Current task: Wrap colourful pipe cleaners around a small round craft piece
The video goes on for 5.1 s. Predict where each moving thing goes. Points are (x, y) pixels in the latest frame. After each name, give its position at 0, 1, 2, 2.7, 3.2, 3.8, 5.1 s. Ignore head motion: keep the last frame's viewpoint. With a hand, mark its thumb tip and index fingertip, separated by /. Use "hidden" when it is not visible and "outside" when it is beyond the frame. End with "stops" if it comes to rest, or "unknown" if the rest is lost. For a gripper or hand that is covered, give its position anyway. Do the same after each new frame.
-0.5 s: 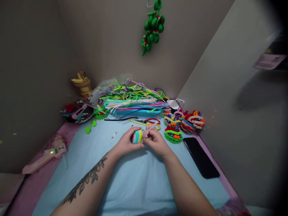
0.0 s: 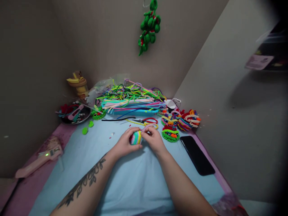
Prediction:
round multicoloured pipe cleaner craft piece: (136, 138) (141, 127) (136, 132) (134, 129) (136, 129) (137, 131) (138, 132)
left hand: (141, 146)/(141, 130) (138, 133)/(133, 124) (141, 143)/(136, 124) (133, 132)/(132, 123) (132, 131)/(129, 122) (131, 132)/(134, 132) (133, 135)/(134, 136)
right hand: (141, 133)/(143, 134) (147, 126)/(149, 126) (141, 133)/(146, 132) (135, 139)/(134, 134) (140, 134)/(136, 134) (142, 135)/(139, 136) (138, 136)/(142, 128)

